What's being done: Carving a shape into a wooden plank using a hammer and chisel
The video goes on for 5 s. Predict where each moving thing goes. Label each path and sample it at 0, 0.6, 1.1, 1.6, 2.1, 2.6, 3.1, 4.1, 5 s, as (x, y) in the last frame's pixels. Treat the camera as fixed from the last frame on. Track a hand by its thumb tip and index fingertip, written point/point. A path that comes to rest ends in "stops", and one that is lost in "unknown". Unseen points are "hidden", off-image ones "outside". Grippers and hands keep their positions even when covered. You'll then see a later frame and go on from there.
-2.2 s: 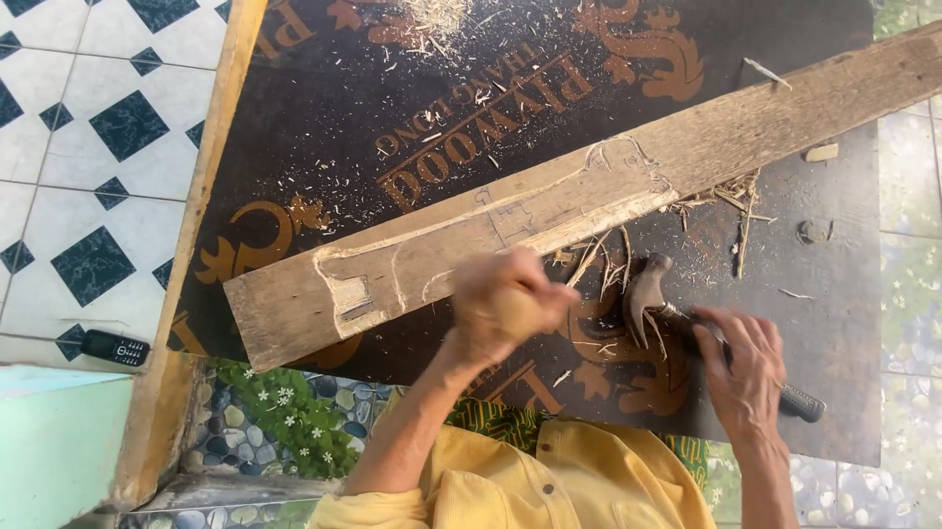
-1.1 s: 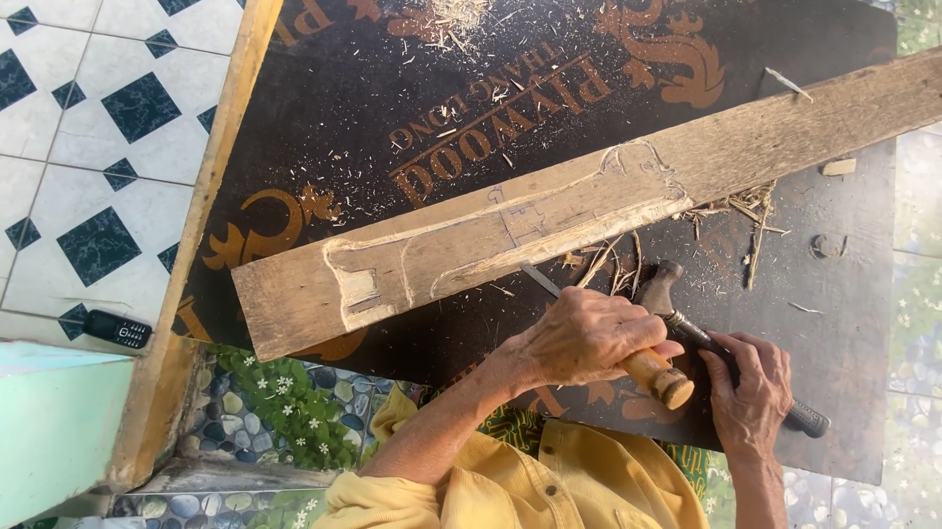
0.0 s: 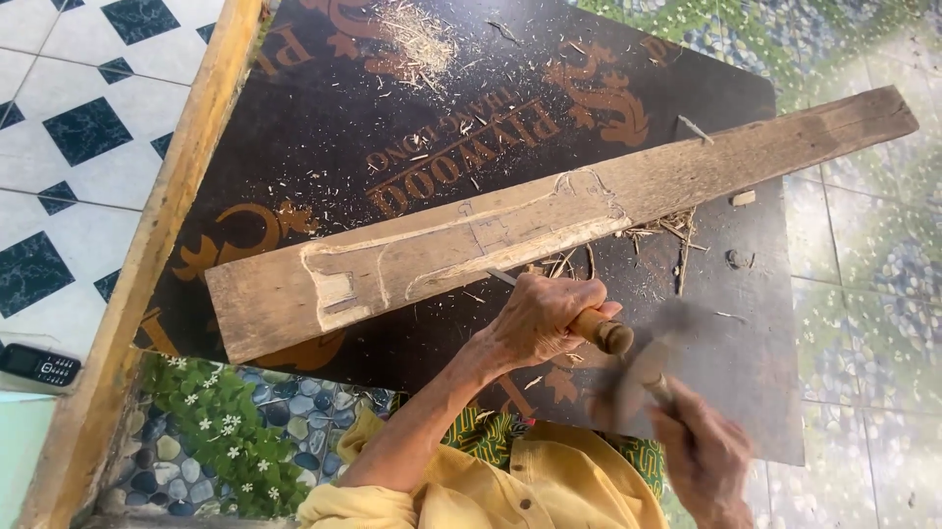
wood-handled chisel: (567, 310) (569, 307) (574, 309) (565, 315) (567, 325) (572, 341) (561, 326) (550, 276) (554, 309)
claw hammer with black grip: (670, 400) (770, 430) (754, 440) (665, 411) (685, 408) (678, 410) (670, 407) (870, 438) (678, 376)
left hand: (616, 311)/(589, 314) (619, 310)/(589, 318) (620, 308)/(594, 317) (612, 313)/(588, 319) (612, 328)/(596, 332) (622, 340)/(600, 345) (611, 327)/(589, 333) (597, 280)/(566, 287) (601, 317)/(578, 316)
right hand: (691, 425)/(691, 418) (723, 446)/(723, 420) (738, 433)/(716, 429) (663, 411)/(656, 404) (677, 414)/(680, 400) (672, 414)/(671, 398) (667, 415)/(665, 399) (824, 404)/(810, 374) (675, 389)/(672, 366)

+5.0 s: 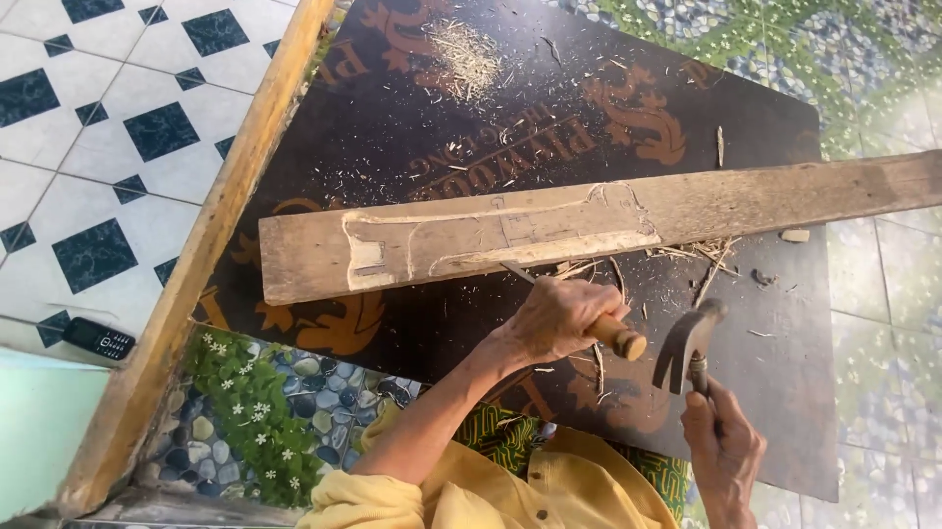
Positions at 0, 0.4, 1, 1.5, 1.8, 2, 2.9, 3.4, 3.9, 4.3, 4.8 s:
wood-handled chisel: (578, 312) (580, 324) (570, 325) (328, 248) (332, 265) (338, 281) (607, 368) (606, 355) (603, 297) (613, 328) (615, 333)
claw hammer with black grip: (701, 388) (720, 414) (700, 407) (708, 382) (702, 310) (701, 301) (692, 280) (689, 278) (820, 298) (863, 415) (846, 405)
left hand: (625, 321)/(602, 319) (621, 330)/(604, 336) (616, 335)/(592, 333) (382, 234)/(365, 213) (376, 244)/(368, 231) (391, 266)/(366, 243) (666, 379)/(642, 376) (666, 364)/(636, 361) (653, 302)/(627, 308) (667, 326)/(640, 331) (669, 328)/(641, 334)
right hand: (696, 400)/(694, 378) (712, 417)/(708, 400) (698, 412)/(697, 396) (704, 386)/(699, 379) (695, 313)/(698, 299) (696, 305)/(697, 293) (687, 274)/(689, 268) (684, 274)/(686, 267) (810, 296)/(811, 288) (900, 375)/(864, 418) (879, 372)/(839, 414)

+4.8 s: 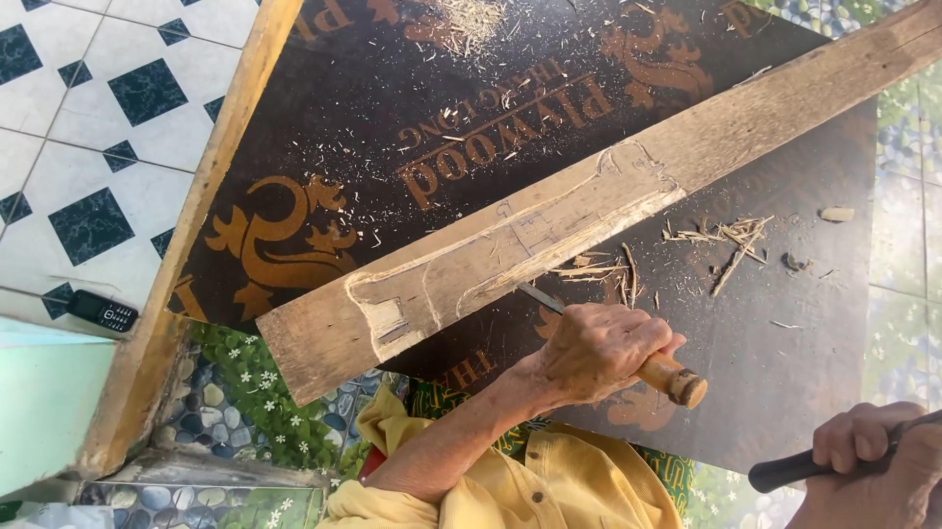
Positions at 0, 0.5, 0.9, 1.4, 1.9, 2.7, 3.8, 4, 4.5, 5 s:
wood-handled chisel: (618, 345) (619, 343) (618, 324) (616, 309) (609, 304) (604, 297) (602, 315) (603, 322) (592, 329) (603, 348)
claw hammer with black grip: (880, 445) (876, 443) (878, 412) (714, 393) (745, 389) (729, 378) (723, 391) (719, 388) (704, 384) (703, 385)
left hand: (680, 345)/(648, 348) (677, 342)/(647, 344) (675, 330)/(647, 334) (676, 309)/(638, 317) (667, 304)/(634, 314) (662, 297)/(637, 305) (654, 312)/(636, 318) (662, 331)/(632, 327) (653, 341)/(627, 334) (666, 353)/(638, 354)
right hand: (927, 414)/(870, 452) (922, 426)/(897, 396) (867, 414)/(854, 386) (748, 443)/(749, 421) (740, 420)/(727, 389) (738, 392)/(721, 370) (718, 387)/(708, 371) (712, 393)/(712, 370) (699, 390)/(702, 370) (697, 391)/(703, 371)

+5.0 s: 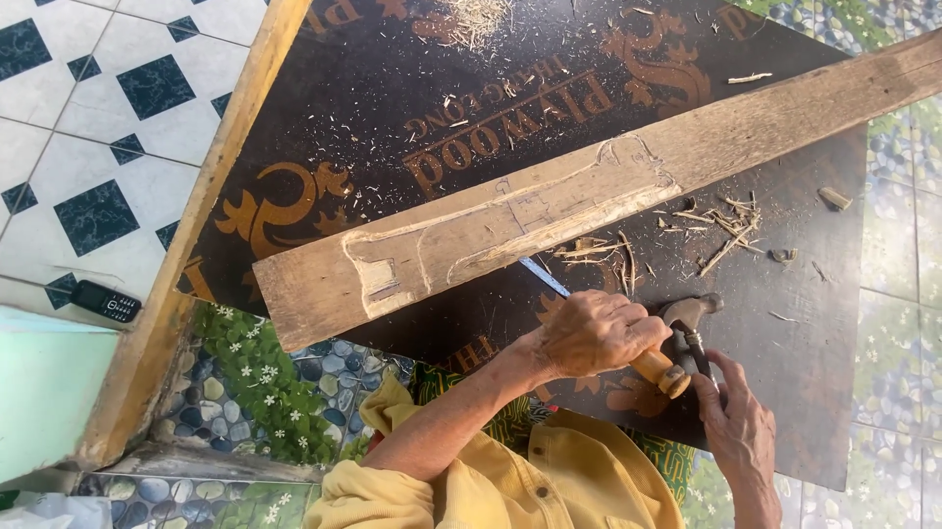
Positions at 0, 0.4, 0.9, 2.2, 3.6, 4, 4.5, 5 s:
wood-handled chisel: (609, 329) (607, 318) (605, 273) (606, 299) (631, 312) (628, 311) (604, 319) (575, 318)
claw hammer with black grip: (705, 370) (706, 367) (918, 459) (724, 378) (717, 380) (713, 380) (706, 377) (706, 378)
left hand: (671, 333)/(643, 334) (667, 338)/(636, 322) (660, 278)/(635, 275) (663, 307)/(636, 308) (692, 331)/(661, 318) (688, 330)/(661, 316) (664, 323)/(639, 316) (631, 317)/(612, 318)
right hand: (699, 375)/(704, 357) (700, 374)/(703, 357) outside/(926, 405) (718, 387)/(718, 371) (702, 383)/(711, 364) stops

